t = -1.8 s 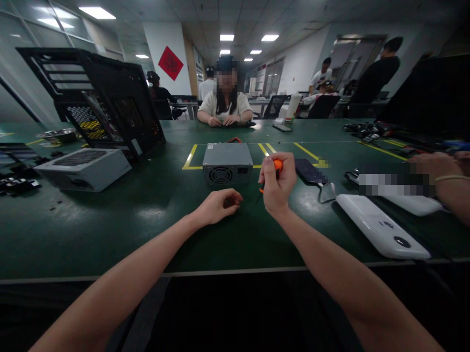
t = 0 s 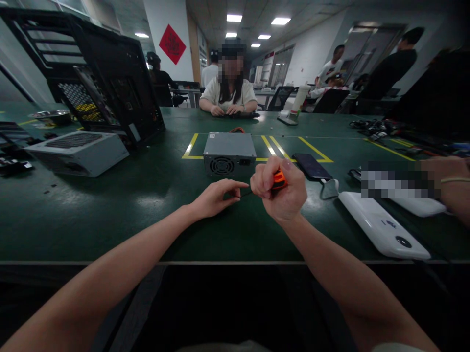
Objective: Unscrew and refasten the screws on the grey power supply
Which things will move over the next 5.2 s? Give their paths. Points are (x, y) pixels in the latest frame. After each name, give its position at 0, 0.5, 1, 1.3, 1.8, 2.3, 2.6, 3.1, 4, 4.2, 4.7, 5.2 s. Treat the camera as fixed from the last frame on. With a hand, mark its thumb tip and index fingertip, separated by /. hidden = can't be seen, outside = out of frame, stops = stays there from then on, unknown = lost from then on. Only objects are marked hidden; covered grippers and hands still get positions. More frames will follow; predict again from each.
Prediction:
orange and black screwdriver: (272, 182) (269, 182) (259, 187) (254, 202) (241, 208) (241, 212) (243, 223) (243, 226) (245, 217) (244, 217) (245, 213) (246, 195)
small screw: hidden hidden hidden hidden (229, 172) (224, 170) (225, 170) (227, 170) (229, 168) (229, 168) (234, 170) (234, 161)
left hand: (238, 200)/(248, 189) (239, 199)/(241, 198) (236, 195)/(239, 195) (227, 184)/(232, 183) (227, 172)/(232, 167) (222, 168)/(224, 161) (222, 166)/(226, 164) (227, 170)/(229, 171) (226, 165)/(235, 170) (227, 168)/(232, 171) (228, 168)/(235, 172) (225, 172)/(231, 172)
right hand: (288, 151)/(271, 190) (284, 153)/(269, 189) (262, 180)/(246, 189) (252, 206)/(253, 198) (238, 208)/(241, 200) (238, 209)/(239, 203) (243, 216)/(238, 213) (243, 218)/(239, 215) (244, 209)/(241, 208) (242, 210)/(240, 207) (242, 205)/(240, 202) (243, 188)/(242, 189)

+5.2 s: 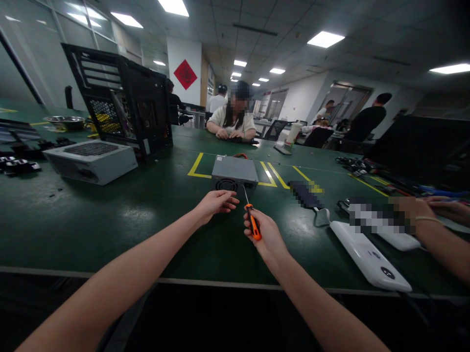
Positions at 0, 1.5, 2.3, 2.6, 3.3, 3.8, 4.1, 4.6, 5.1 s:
orange and black screwdriver: (251, 217) (253, 213) (251, 208) (252, 198) (257, 199) (252, 204) (255, 199) (249, 201) (256, 200)
left hand: (233, 194)/(237, 194) (243, 190)/(247, 187) (238, 186)/(243, 176) stops
right hand: (249, 210)/(248, 211) (250, 211)/(258, 207) (249, 218)/(246, 208) (249, 214)/(250, 205) (253, 210)/(253, 203) (247, 217)/(245, 206) (250, 211)/(248, 206) (251, 214)/(243, 205) (251, 210)/(248, 203)

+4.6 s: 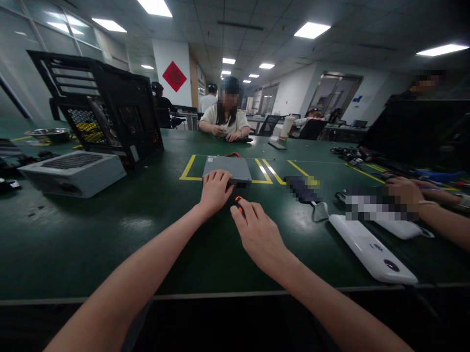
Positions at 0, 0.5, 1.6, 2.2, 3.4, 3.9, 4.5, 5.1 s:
right hand: (242, 218)/(234, 208) (243, 213)/(240, 206) (244, 214)/(238, 206) (242, 217)/(235, 207) (242, 212)/(244, 202) (244, 214)/(240, 203) (243, 213)/(247, 203) (245, 211)/(246, 202)

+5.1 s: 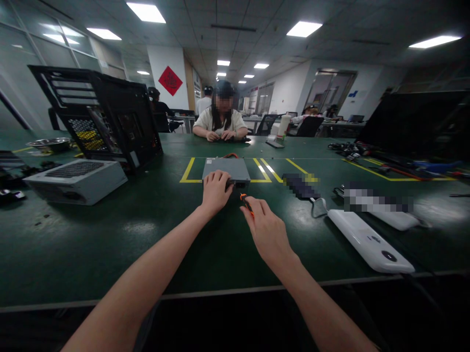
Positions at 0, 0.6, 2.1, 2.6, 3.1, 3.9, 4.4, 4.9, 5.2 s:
orange and black screwdriver: (245, 199) (288, 264) hidden hidden (279, 305) (269, 294) (266, 299) (250, 290) (253, 278)
small screw: hidden hidden (234, 240) (233, 240) (226, 235) (223, 232) (215, 247) (221, 239) (227, 226)
left hand: (231, 186)/(230, 178) (223, 209)/(224, 208) (231, 234)/(231, 239) (234, 235)/(233, 244) (229, 230)/(227, 235) (224, 234)/(226, 219) (215, 248)/(220, 231) (224, 236)/(222, 229) (231, 220)/(225, 223)
right hand: (244, 210)/(245, 201) (294, 276)/(290, 260) unknown

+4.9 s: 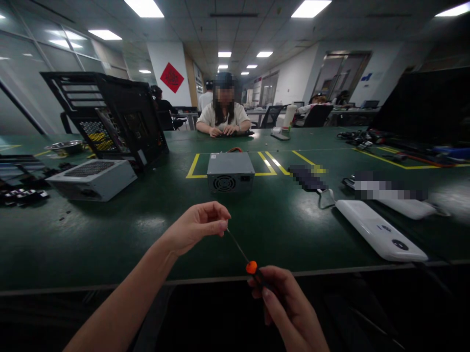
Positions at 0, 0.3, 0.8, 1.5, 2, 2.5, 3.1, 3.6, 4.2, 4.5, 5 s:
orange and black screwdriver: (256, 275) (259, 264) (267, 224) (266, 212) (265, 210) (264, 210) (271, 193) (268, 190) (266, 190) (269, 195) (273, 193)
small screw: (227, 228) (232, 215) (253, 180) (255, 180) hidden hidden hidden hidden hidden hidden hidden
left hand: (229, 224)/(228, 219) (236, 210)/(230, 214) (255, 178)/(254, 186) (248, 185)/(254, 183) (249, 185)/(253, 181) (248, 186)/(254, 181) (236, 181)/(241, 177) (230, 184)/(234, 171) (230, 187)/(234, 172) (232, 189)/(236, 172) (235, 192)/(245, 183)
right hand: (266, 287)/(257, 274) (259, 268)/(256, 264) (265, 216)/(261, 216) (264, 205)/(261, 205) (264, 205)/(261, 205) (264, 205)/(261, 205) (278, 195)/(274, 189) (271, 197)/(266, 192) (266, 204)/(263, 200) (268, 203)/(268, 199) (275, 199)/(273, 193)

